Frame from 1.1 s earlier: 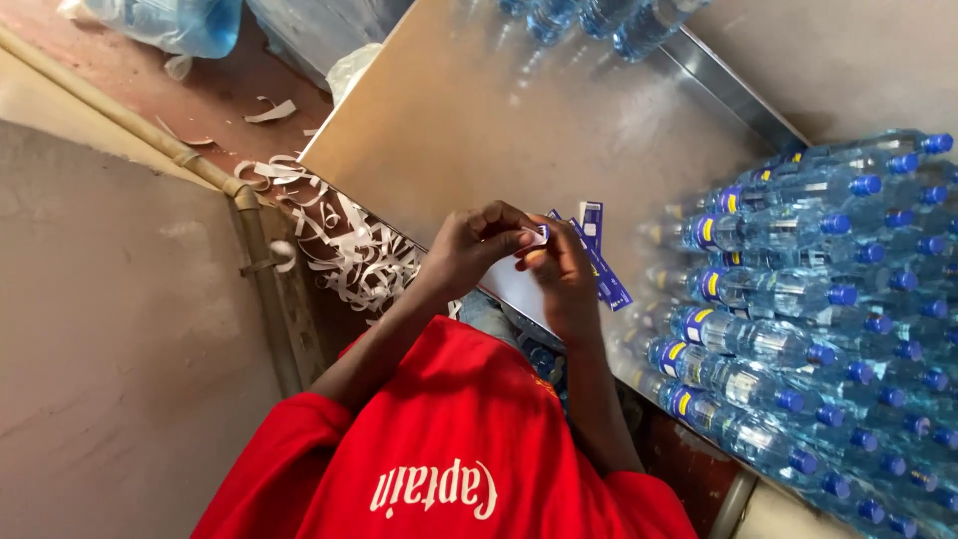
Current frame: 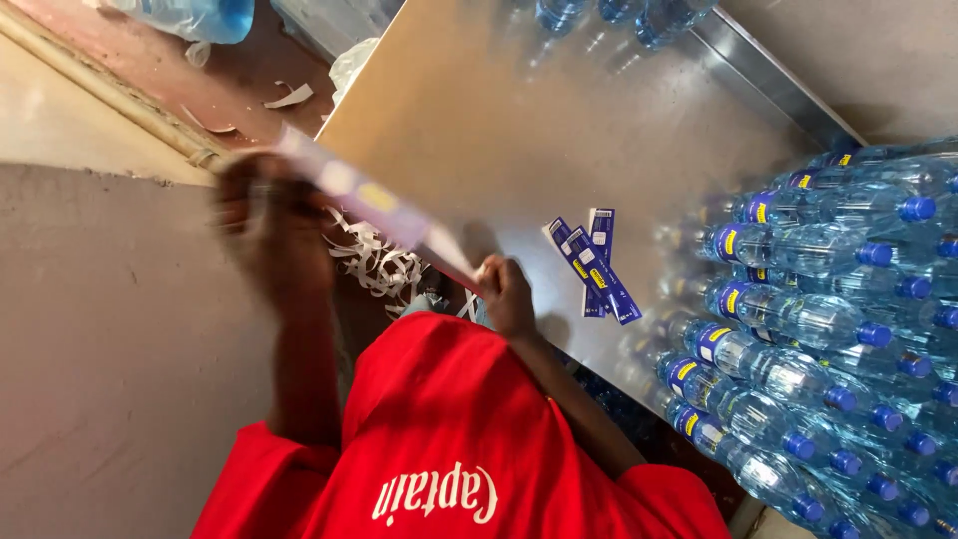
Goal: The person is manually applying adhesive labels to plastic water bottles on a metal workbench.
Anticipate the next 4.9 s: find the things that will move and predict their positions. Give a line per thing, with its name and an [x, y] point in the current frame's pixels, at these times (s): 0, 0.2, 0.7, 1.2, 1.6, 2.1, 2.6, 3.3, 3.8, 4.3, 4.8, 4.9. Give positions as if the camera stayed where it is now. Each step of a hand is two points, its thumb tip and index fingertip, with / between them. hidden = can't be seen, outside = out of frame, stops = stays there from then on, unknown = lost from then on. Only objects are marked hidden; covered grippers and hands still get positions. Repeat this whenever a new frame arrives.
blue and yellow bottle label: [367, 195] [274, 65] [673, 146] [653, 235] [523, 205] [480, 243] [479, 242] [453, 252] [450, 252] [464, 264] [506, 315] [534, 338]
clear water bottle with blue cap: hidden hidden [572, 12] [532, 84] [506, 195] [516, 195] [515, 195] [475, 202] [471, 211] [492, 213] [555, 251] [588, 275]
left hand: [274, 161]/[272, 168] [288, 147]/[278, 150] [579, 80]/[543, 20] [551, 63]/[507, 11] [502, 234]/[490, 218] [466, 230]/[464, 233] [465, 228]/[463, 232] [428, 235]/[434, 245] [427, 237]/[433, 251] [443, 234]/[436, 227] [505, 334]/[517, 269] [518, 346]/[550, 290]
right hand: [484, 268]/[488, 265] [478, 268]/[493, 248] [708, 219]/[709, 224] [735, 270]/[717, 277] [566, 238]/[567, 250] [528, 253]/[518, 273] [527, 254]/[515, 268] [495, 239]/[484, 235] [477, 268]/[468, 269] [494, 196]/[495, 189] [506, 261]/[554, 217] [531, 287]/[573, 242]

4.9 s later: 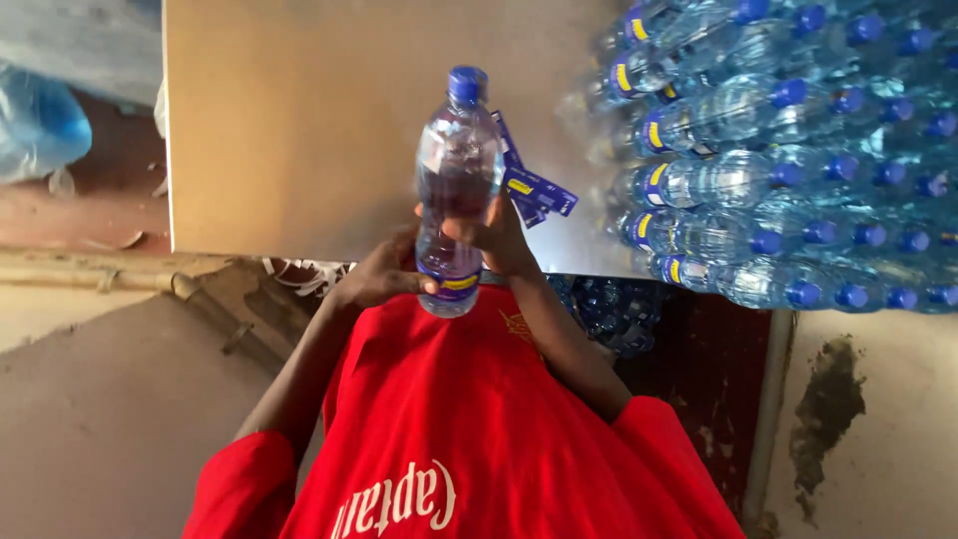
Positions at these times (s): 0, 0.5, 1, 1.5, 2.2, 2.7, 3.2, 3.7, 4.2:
blue and yellow bottle label: [454, 280] [568, 224] [654, 183] stops
clear water bottle with blue cap: [457, 195] [648, 141] [709, 181] stops
blue and yellow bottle label: [536, 187] [536, 187] [539, 169] [506, 170] [387, 259] [376, 265] [386, 257] [360, 290] outside
white label backing strip: hidden hidden hidden [507, 171] [403, 243] [388, 241] [399, 244] [372, 266] [329, 318]
left hand: [449, 294]/[457, 225] [610, 178]/[622, 118] [552, 123]/[535, 79] [479, 137]/[483, 110] [406, 218]/[390, 188] [356, 207]/[355, 208] [337, 279]/[308, 238] [354, 250]/[356, 243] [90, 338]/[93, 324]
right hand: [425, 234]/[444, 167] [619, 177]/[654, 168] [558, 203]/[555, 205] [515, 241]/[503, 251] [410, 225]/[420, 232] [387, 235]/[396, 242] [422, 237]/[415, 232] [381, 244]/[374, 234] [378, 270]/[379, 237]

